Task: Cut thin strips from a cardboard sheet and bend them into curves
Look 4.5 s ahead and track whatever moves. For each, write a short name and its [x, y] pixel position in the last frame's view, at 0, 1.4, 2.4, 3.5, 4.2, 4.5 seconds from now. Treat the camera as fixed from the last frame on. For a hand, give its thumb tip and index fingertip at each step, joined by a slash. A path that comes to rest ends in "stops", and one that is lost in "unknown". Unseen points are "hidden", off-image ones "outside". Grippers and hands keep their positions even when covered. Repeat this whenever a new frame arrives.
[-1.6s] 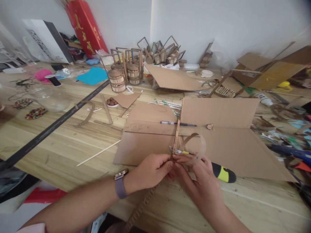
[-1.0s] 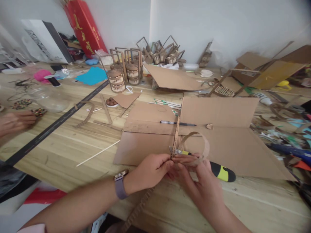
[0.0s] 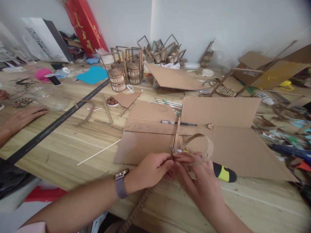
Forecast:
black and yellow utility knife: [216, 170] [191, 156] [201, 175] [195, 171] [219, 169] [219, 169]
long corrugated cardboard strip: [150, 190] [148, 182] [145, 188] [145, 188] [155, 191] [155, 188]
thin curled brown paper strip: [204, 137] [183, 148] [201, 130] [193, 126] [200, 132] [198, 133]
left hand: [177, 161]/[173, 171] [167, 146]/[168, 153] [169, 152]/[169, 163] [169, 152]/[170, 161] [175, 165]/[174, 172] [177, 166]/[175, 170]
right hand: [178, 163]/[176, 163] [186, 157]/[181, 144] [182, 163]/[173, 154] [186, 164]/[176, 148] [180, 161]/[179, 161] [179, 163]/[176, 164]

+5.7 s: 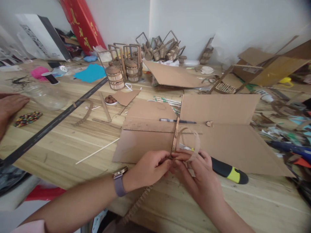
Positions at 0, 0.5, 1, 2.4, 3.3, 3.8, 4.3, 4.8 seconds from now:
long corrugated cardboard strip: [151, 187] [152, 186] [151, 186] [144, 186] [145, 186] [142, 188] [142, 189] [148, 186]
thin curled brown paper strip: [195, 132] [197, 135] [199, 133] [201, 134] [202, 134] [194, 130] [202, 129] [193, 131]
left hand: [172, 160]/[172, 170] [173, 157]/[173, 167] [172, 160]/[174, 169] [174, 159]/[174, 165] [174, 161]/[178, 166] [172, 162]/[168, 172] [174, 165]/[175, 171] [173, 159]/[176, 164]
right hand: [180, 160]/[177, 162] [176, 162]/[175, 162] [181, 159]/[178, 159] [176, 161]/[175, 160] [179, 162]/[177, 161] [180, 161]/[176, 161] [184, 157]/[182, 159] [179, 162]/[173, 158]

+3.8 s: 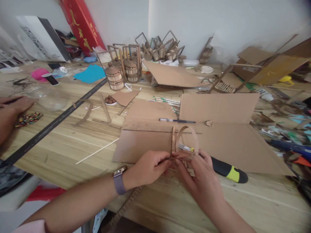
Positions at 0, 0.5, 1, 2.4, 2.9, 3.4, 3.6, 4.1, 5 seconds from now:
long corrugated cardboard strip: [141, 188] [142, 189] [148, 186] [146, 185] [147, 185] [139, 188] [138, 189] [140, 190] [139, 192]
thin curled brown paper strip: [192, 129] [201, 129] [192, 131] [198, 129] [201, 129] [200, 126] [203, 127] [197, 126] [203, 129]
left hand: [171, 161]/[168, 172] [173, 165]/[174, 170] [173, 159]/[175, 164] [172, 160]/[174, 168] [172, 161]/[174, 167] [172, 158]/[169, 168] [173, 159]/[168, 170] [174, 164]/[170, 175] [171, 161]/[167, 170]
right hand: [179, 160]/[175, 161] [183, 157]/[181, 158] [178, 161]/[172, 157] [180, 160]/[177, 159] [182, 160]/[178, 157] [175, 161]/[173, 157] [177, 161]/[173, 158] [180, 160]/[177, 161] [178, 162]/[174, 159]

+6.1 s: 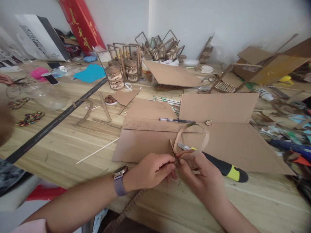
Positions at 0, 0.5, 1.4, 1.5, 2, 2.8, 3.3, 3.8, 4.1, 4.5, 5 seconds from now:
long corrugated cardboard strip: [144, 190] [143, 189] [147, 185] [148, 185] [146, 186] [147, 186] [149, 185] [149, 185] [146, 186] stops
thin curled brown paper strip: [203, 127] [203, 129] [202, 129] [200, 128] [206, 130] [203, 128] [195, 128] [195, 124] [196, 126] [201, 127] [192, 126]
left hand: [176, 165]/[174, 177] [176, 162]/[175, 167] [177, 159]/[179, 164] [177, 158]/[178, 164] [176, 161]/[178, 167] [175, 161]/[180, 164] [171, 158]/[175, 166] [174, 159]/[177, 164] [173, 158]/[175, 166] [174, 158]/[178, 163] [171, 158]/[174, 166]
right hand: [181, 160]/[181, 163] [179, 161]/[177, 162] [178, 161]/[175, 162] [176, 161]/[174, 161] [180, 161]/[176, 161] [180, 160]/[176, 159] [177, 162]/[173, 160] [179, 161]/[176, 160] [179, 161]/[175, 158] [182, 161]/[178, 159] [179, 160]/[175, 158]

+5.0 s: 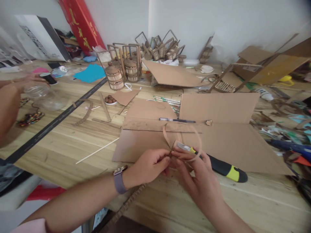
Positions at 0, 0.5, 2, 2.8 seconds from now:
long corrugated cardboard strip: [144, 186] [150, 183] [150, 185] [152, 184]

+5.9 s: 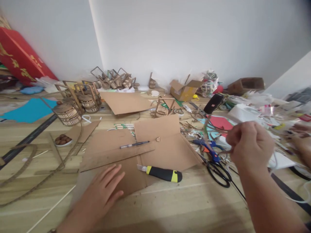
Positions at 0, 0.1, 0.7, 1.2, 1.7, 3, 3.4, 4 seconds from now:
thin curled brown paper strip: hidden [181, 136] [160, 154] [147, 190] [131, 177] hidden hidden hidden
left hand: [122, 190]/[124, 172] [136, 200]/[130, 164] [136, 171]/[146, 178] [151, 190]/[152, 210] [128, 163]/[129, 181] [152, 227]/[165, 219] [143, 227]/[153, 221] [113, 183]/[112, 171]

